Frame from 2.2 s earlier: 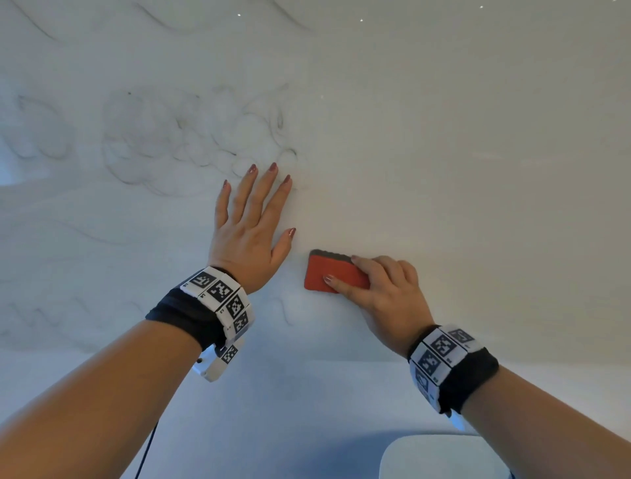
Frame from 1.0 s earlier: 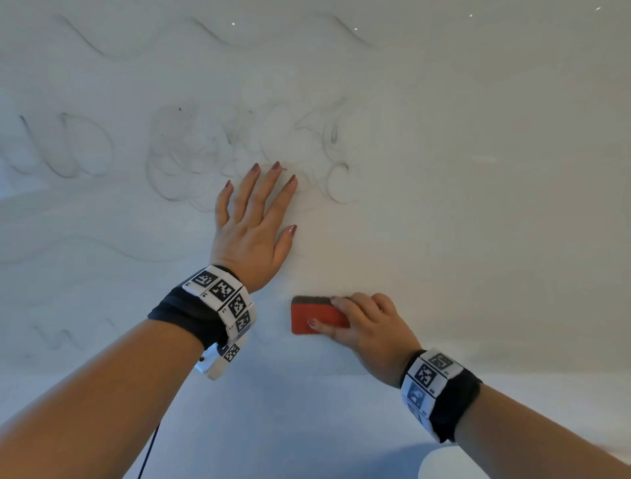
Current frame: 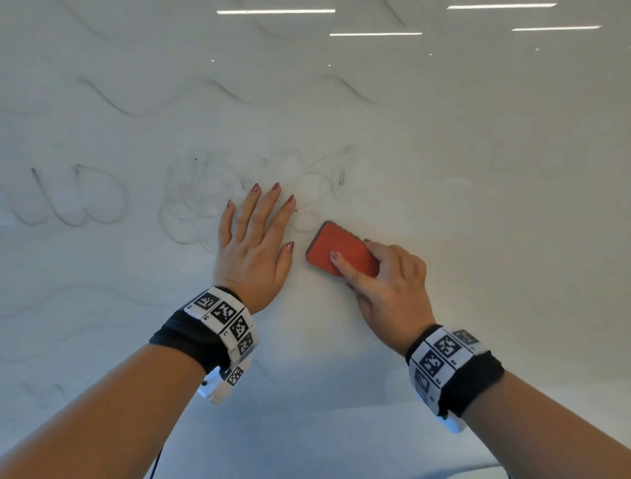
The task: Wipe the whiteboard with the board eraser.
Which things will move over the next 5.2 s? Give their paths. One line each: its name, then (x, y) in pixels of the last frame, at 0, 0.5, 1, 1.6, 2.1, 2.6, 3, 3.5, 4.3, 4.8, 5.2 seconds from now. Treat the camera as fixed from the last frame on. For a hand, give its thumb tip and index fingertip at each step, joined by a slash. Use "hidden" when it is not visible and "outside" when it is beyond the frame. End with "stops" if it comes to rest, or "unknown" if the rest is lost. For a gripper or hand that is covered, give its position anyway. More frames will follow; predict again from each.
red board eraser: (346, 253) (357, 227) (356, 200) (365, 149) (355, 144) (369, 90) (386, 13) (364, 179) (330, 147) (325, 161) (338, 152)
left hand: (287, 240)/(285, 199) (288, 239)/(287, 194) (295, 216)/(288, 171) (296, 217)/(287, 171) (293, 193)/(281, 143) (291, 195)/(280, 146) (291, 194)/(280, 146) (292, 194)/(279, 146) (322, 174)/(314, 109) (316, 181)/(311, 134) (327, 179)/(334, 135)
right hand: (356, 280)/(338, 250) (365, 251)/(349, 220) (365, 230)/(350, 195) (379, 177)/(360, 140) (363, 180)/(351, 136) (384, 121)/(366, 82) (387, 65)/(384, 1) (384, 202)/(359, 173) (328, 171)/(344, 119) (405, 170)/(412, 128) (400, 176)/(408, 132)

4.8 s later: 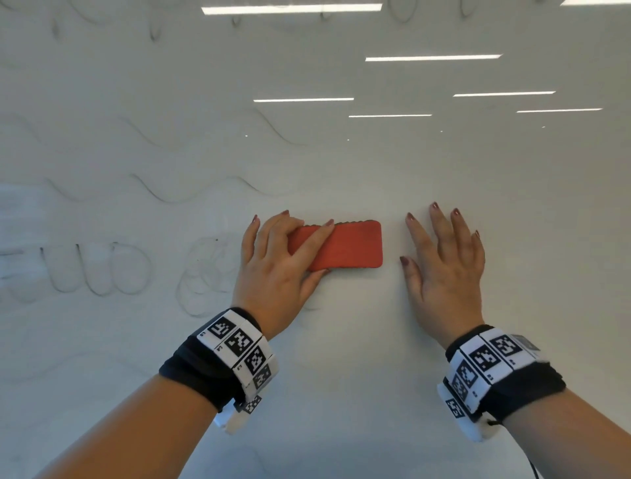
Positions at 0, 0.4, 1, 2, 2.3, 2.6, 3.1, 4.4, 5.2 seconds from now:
red board eraser: (333, 245) (346, 237) (295, 235) (278, 246) (284, 173) (230, 130) (267, 194) (267, 253) (287, 272)
left hand: (324, 263)/(321, 221) (335, 261)/(342, 223) (287, 261)/(286, 223) (273, 273)/(269, 233) (278, 205)/(274, 160) (231, 161)/(216, 114) (266, 224)/(258, 184) (266, 282)/(260, 244) (282, 299)/(281, 264)
right hand: (411, 254)/(415, 216) (406, 259)/(413, 219) (406, 260)/(412, 218) (344, 255)/(347, 216) (345, 256)/(347, 216) (346, 258)/(347, 216) (346, 257)/(348, 216) (343, 298)/(342, 258) (350, 302)/(348, 260)

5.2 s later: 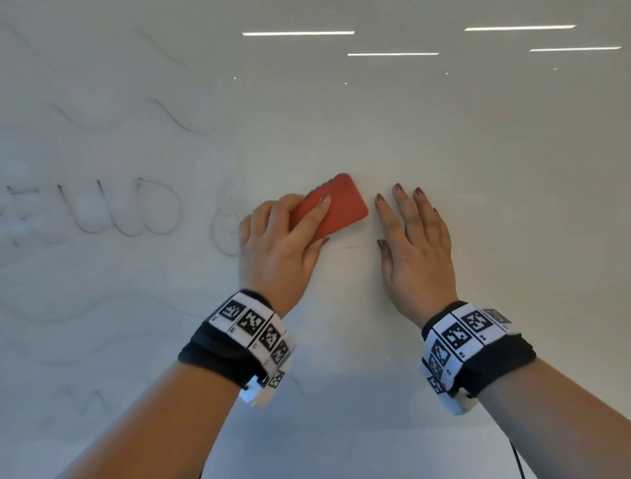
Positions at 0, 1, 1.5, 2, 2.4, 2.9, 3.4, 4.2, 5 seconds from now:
red board eraser: (325, 208) (303, 221) (312, 349) (324, 289) (325, 367) (303, 359) (319, 368) (251, 307) (248, 287)
left hand: (320, 236)/(319, 200) (297, 249)/(295, 213) (305, 365)/(313, 342) (326, 312)/(320, 283) (320, 390)/(323, 363) (305, 377)/(297, 354) (315, 389)/(316, 363) (258, 331)/(240, 302) (251, 310)/(236, 280)
right hand: (388, 239)/(387, 196) (407, 273)/(400, 223) (405, 281)/(397, 231) (397, 314)/(379, 268) (394, 342)/(374, 298) (396, 346)/(375, 302) (389, 346)/(369, 304) (354, 342)/(341, 300) (342, 335)/(335, 295)

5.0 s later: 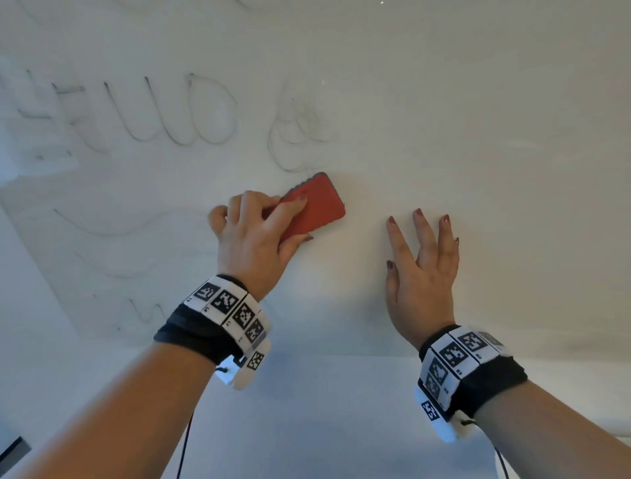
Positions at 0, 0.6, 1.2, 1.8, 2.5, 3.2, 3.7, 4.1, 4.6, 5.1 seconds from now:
red board eraser: (306, 207) (284, 323) (276, 181) (335, 111) (326, 125) outside (302, 139) (350, 2) outside (341, 49)
left hand: (309, 232)/(294, 199) (274, 336)/(283, 317) (283, 209)/(263, 171) (339, 144)/(323, 99) (333, 158)/(314, 116) (315, 3)/outside (312, 167)/(293, 126) (358, 44)/outside (275, 19)/outside (344, 86)/(331, 3)
right hand: (400, 263)/(397, 221) (368, 257)/(365, 214) (377, 260)/(367, 212) (383, 225)/(386, 182) (392, 204)/(394, 160) (391, 194)/(395, 148) (411, 124)/(423, 70) (422, 129)/(435, 79) (420, 132)/(435, 78) (368, 109)/(396, 33)

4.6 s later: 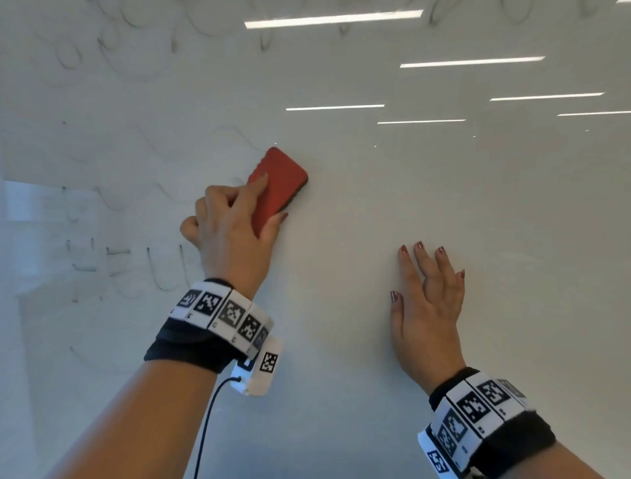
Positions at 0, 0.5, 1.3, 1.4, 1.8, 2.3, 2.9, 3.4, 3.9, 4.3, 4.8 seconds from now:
red board eraser: (273, 190) (331, 233) (362, 200) (370, 182) (400, 124) (465, 65) (437, 57) (508, 43) (452, 16) outside (464, 25)
left hand: (283, 213)/(261, 179) (335, 257)/(323, 208) (338, 267)/(306, 216) (349, 274)/(331, 226) (381, 278)/(356, 227) (386, 281)/(356, 231) (389, 284)/(356, 236) (391, 287)/(358, 240) (403, 273)/(354, 244) (432, 252)/(394, 196) (430, 213)/(390, 164)
right hand: (401, 291)/(408, 249) (355, 274)/(373, 225) (375, 221)/(368, 185) (387, 202)/(376, 167) (413, 151)/(410, 108) (480, 94)/(478, 44) (451, 86)/(449, 38) (513, 83)/(520, 31) (464, 48)/outside (530, 35)/outside (476, 55)/(476, 2)

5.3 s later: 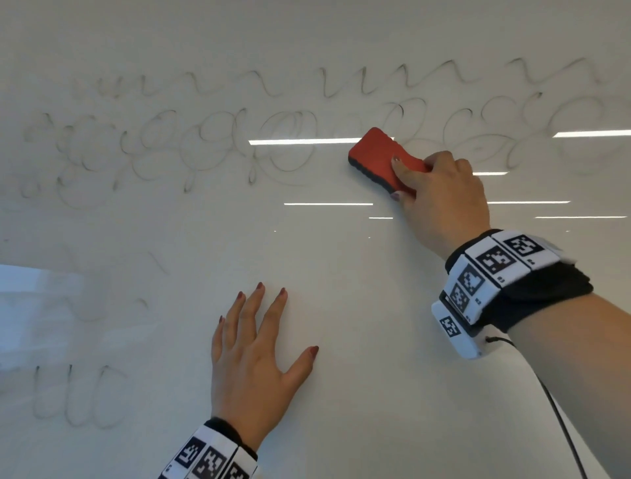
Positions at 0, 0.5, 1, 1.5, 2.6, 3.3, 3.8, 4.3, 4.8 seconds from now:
red board eraser: (390, 166) (340, 166) (410, 138) (360, 144) (412, 145) (466, 160) (512, 129) (519, 139) (591, 131)
left hand: (313, 349)/(284, 294) (323, 330)/(297, 273) (338, 313)/(306, 259) (340, 310)/(308, 256) (412, 299)/(378, 242) (420, 297)/(378, 241) (441, 288)/(394, 233) (488, 243)/(446, 190) (483, 235)/(445, 185)
right hand: (399, 190)/(398, 158) (361, 186)/(348, 155) (423, 168)/(418, 132) (373, 171)/(367, 139) (423, 177)/(420, 143) (473, 193)/(470, 159) (516, 161)/(518, 127) (522, 170)/(523, 134) (594, 162)/(597, 127)

